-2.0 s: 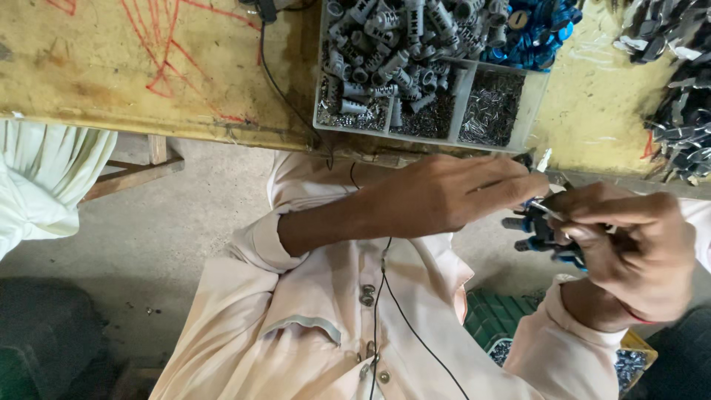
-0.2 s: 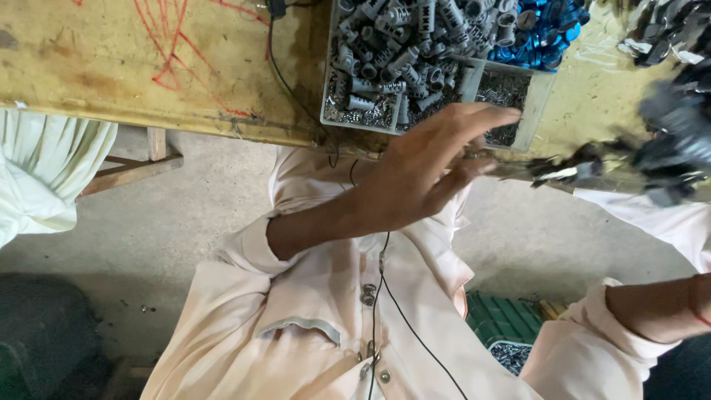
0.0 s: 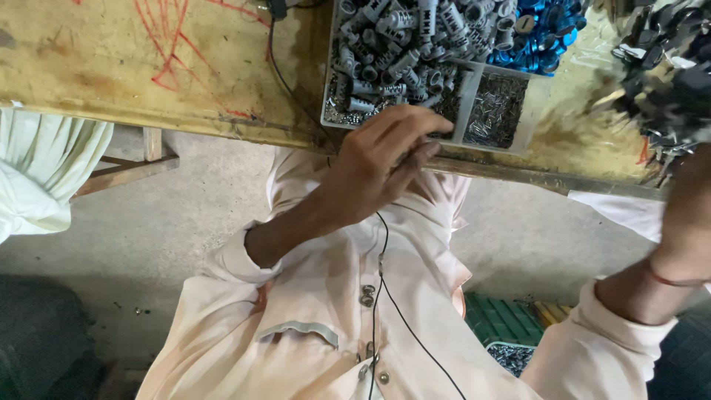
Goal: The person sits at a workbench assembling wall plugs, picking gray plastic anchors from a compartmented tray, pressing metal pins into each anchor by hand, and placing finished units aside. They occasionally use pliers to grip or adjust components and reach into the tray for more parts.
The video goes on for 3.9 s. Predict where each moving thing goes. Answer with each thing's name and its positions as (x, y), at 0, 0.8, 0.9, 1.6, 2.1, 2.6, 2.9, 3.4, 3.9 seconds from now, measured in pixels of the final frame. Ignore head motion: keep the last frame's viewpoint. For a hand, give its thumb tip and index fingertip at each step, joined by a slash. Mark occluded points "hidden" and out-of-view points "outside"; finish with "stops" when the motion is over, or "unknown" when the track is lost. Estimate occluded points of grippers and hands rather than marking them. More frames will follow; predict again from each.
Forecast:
bunch of black-headed keys: (661, 100) (585, 96) stops
left hand: (435, 147)/(443, 126) (381, 121)/(381, 121) (377, 120)/(379, 119) (405, 133)/(405, 115) (442, 134)/(446, 115) (440, 136)/(448, 117) (447, 149)/(455, 144) (445, 142)/(447, 133) (443, 143)/(444, 137)
right hand: (634, 122)/(654, 121) (448, 129)/(459, 121) (448, 132)/(459, 122) (455, 110)/(461, 102) (465, 127)/(465, 129) (463, 131)/(469, 127) (462, 146)/(484, 133) (500, 120)/(512, 119) (497, 127)/(515, 119)

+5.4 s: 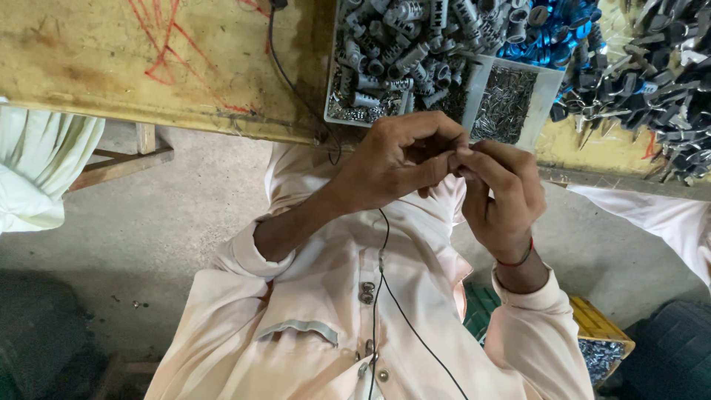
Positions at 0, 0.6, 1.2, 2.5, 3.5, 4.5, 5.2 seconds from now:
gray slotted cylinder: hidden hidden (449, 81) (441, 161) hidden hidden hidden
left hand: (456, 161)/(460, 149) (440, 188)/(445, 183) (445, 204)/(449, 197) (434, 169)/(425, 165) (458, 168)/(458, 154) (461, 166)/(460, 153) (463, 165)/(463, 150)
right hand: (467, 156)/(469, 153) (504, 151)/(508, 144) (449, 85)/(460, 74) (460, 166)/(449, 154) (545, 115)/(543, 115) (590, 7)/(600, 4) (589, 9)/(597, 16)

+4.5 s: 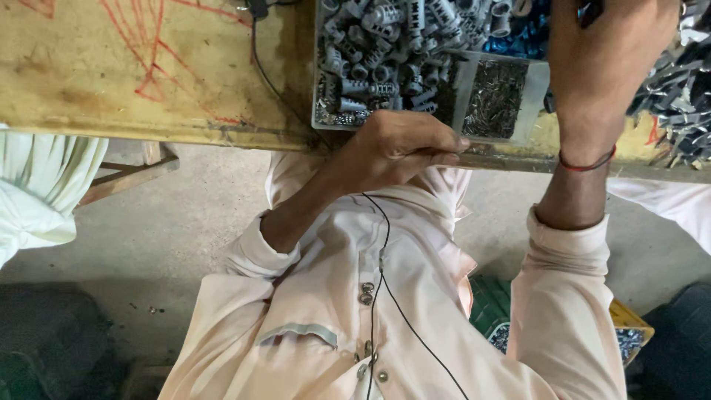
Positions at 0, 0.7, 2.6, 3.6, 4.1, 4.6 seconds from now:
bunch of black-headed keys: hidden hidden hidden (596, 168) (575, 171) (692, 87)
left hand: (455, 162)/(453, 149) (457, 161)/(456, 146) (451, 185)/(465, 164) (512, 189)/(557, 167) (530, 204)/(575, 166) (409, 124)/(413, 110)

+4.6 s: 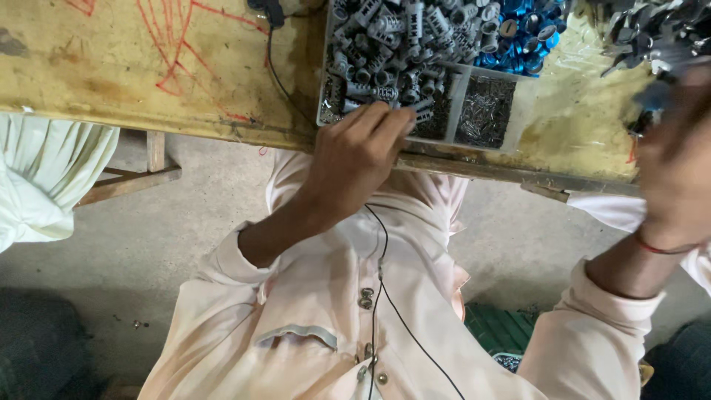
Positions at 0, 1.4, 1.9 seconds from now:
bunch of black-headed keys: (658, 102) (573, 98) (573, 98)
left hand: (405, 130)/(408, 118) (380, 124)/(382, 112) (381, 138)/(389, 123)
right hand: (637, 102)/(683, 45) (447, 129)/(452, 117) (451, 122)/(457, 116)

